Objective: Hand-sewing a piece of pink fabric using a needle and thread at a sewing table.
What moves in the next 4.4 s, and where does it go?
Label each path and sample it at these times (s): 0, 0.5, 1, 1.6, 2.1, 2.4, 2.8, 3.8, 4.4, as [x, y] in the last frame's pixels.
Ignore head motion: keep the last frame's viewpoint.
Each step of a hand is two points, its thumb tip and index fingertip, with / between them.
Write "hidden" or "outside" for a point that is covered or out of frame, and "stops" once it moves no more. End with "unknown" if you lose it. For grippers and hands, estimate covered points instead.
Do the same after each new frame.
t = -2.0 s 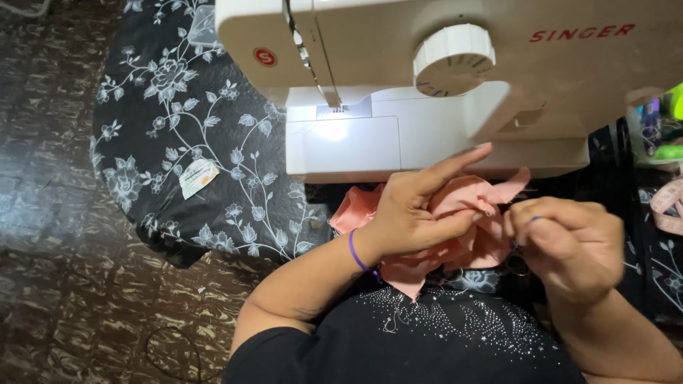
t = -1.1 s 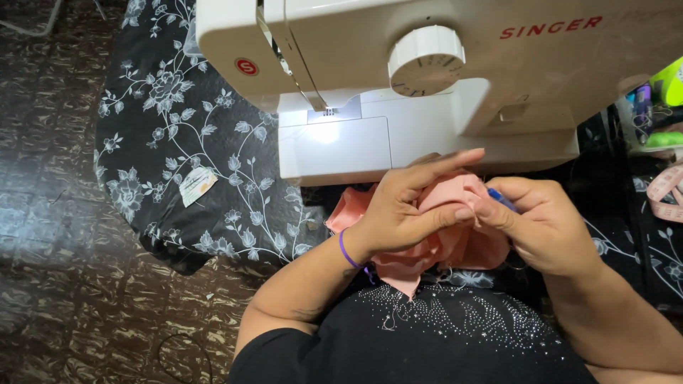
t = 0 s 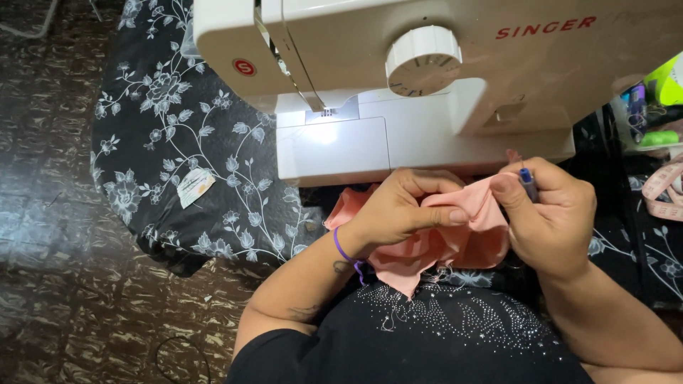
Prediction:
pink fabric piece: [438, 235] [431, 227] [426, 224] [424, 226] stops
blue-handled seam ripper: [527, 182] [518, 183] [479, 210] [479, 211] [481, 208] [524, 209] [479, 209] [487, 212] [479, 207]
left hand: [464, 217]/[465, 213] [447, 198]/[450, 184] [458, 194]/[460, 186] stops
right hand: [497, 175]/[498, 191] [499, 183]/[494, 174] [477, 216]/[464, 217] [473, 215]/[466, 211] [477, 215]/[466, 207] [519, 214]/[504, 213] [477, 215]/[467, 219] [483, 216]/[470, 217] [477, 212]/[467, 216]

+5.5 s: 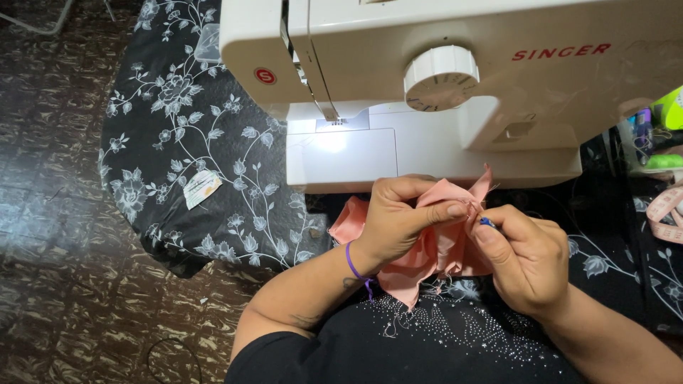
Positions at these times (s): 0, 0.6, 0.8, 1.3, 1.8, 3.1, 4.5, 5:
blue-handled seam ripper: [486, 222] [485, 221] [486, 221] [490, 220] [495, 220] [523, 217] [532, 205] [508, 224]
left hand: [465, 207]/[467, 201] [465, 208]/[468, 200] [466, 208]/[470, 200] [474, 216]/[474, 204] [477, 221]/[480, 205] [472, 212]/[476, 192] [475, 211]/[489, 198] [462, 192]/[468, 197]
right hand: [483, 227]/[473, 233] [484, 227]/[473, 230] [483, 228]/[474, 229] [487, 227]/[477, 223] [496, 227]/[478, 222] [491, 208]/[492, 202] [501, 200]/[499, 214] [505, 227]/[488, 231]

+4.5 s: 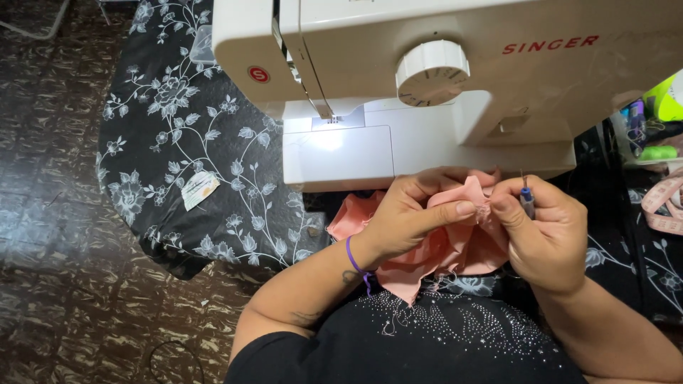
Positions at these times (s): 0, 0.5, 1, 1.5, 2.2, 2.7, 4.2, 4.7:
blue-handled seam ripper: [526, 199] [503, 219] [483, 213] [484, 209] [498, 211] [538, 199] [580, 215] [535, 218]
left hand: [470, 207]/[483, 193] [456, 188]/[463, 193] [455, 193]/[462, 193] [460, 196]/[463, 201] [472, 221]/[476, 198] [473, 214]/[482, 197] [461, 201]/[464, 196] [454, 202]/[453, 187]
right hand: [496, 195]/[494, 209] [500, 222]/[483, 226] [482, 217]/[474, 224] [481, 215]/[474, 214] [501, 217]/[482, 220] [513, 197]/[510, 189] [542, 190]/[553, 189] [508, 201]/[508, 188]

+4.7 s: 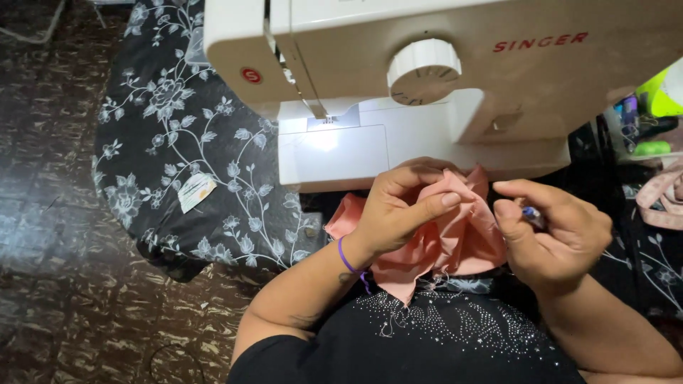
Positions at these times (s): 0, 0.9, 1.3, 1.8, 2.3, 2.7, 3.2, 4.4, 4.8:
blue-handled seam ripper: [531, 214] [523, 214] [466, 227] [472, 217] [472, 212] [471, 209] [471, 207] [504, 206] [497, 199]
left hand: [451, 200]/[450, 184] [460, 204]/[462, 190] [446, 197]/[439, 190] [447, 199]/[428, 193] [445, 196]/[427, 193] [445, 195]/[428, 193] [446, 195]/[427, 192] [454, 200]/[454, 191] [452, 196]/[455, 194]
right hand: [505, 198]/[504, 185] [506, 205]/[502, 200] [480, 226]/[474, 225] [476, 219]/[466, 219] [474, 217]/[470, 215] [473, 214]/[470, 215] [473, 210]/[470, 214] [479, 207]/[482, 199] [478, 202]/[470, 195]

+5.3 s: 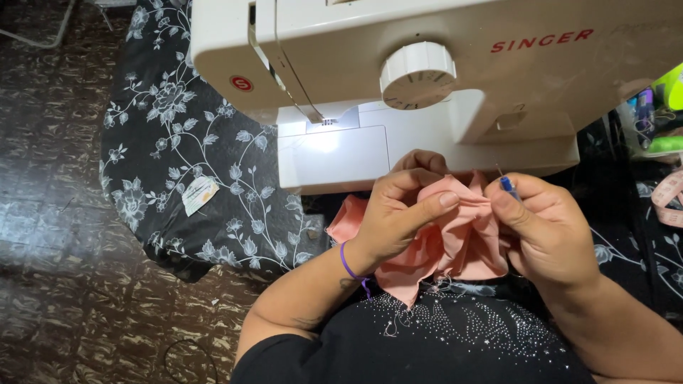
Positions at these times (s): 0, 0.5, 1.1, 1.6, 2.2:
blue-handled seam ripper: [508, 188] [512, 187] [509, 203] [482, 220] [479, 215]
left hand: [450, 197]/[457, 191] [447, 189]/[458, 190] [460, 207]/[469, 198] stops
right hand: [495, 194]/[494, 215] [495, 192]/[490, 218] [482, 203]/[486, 209] [483, 225]/[473, 226] [482, 219]/[474, 224]

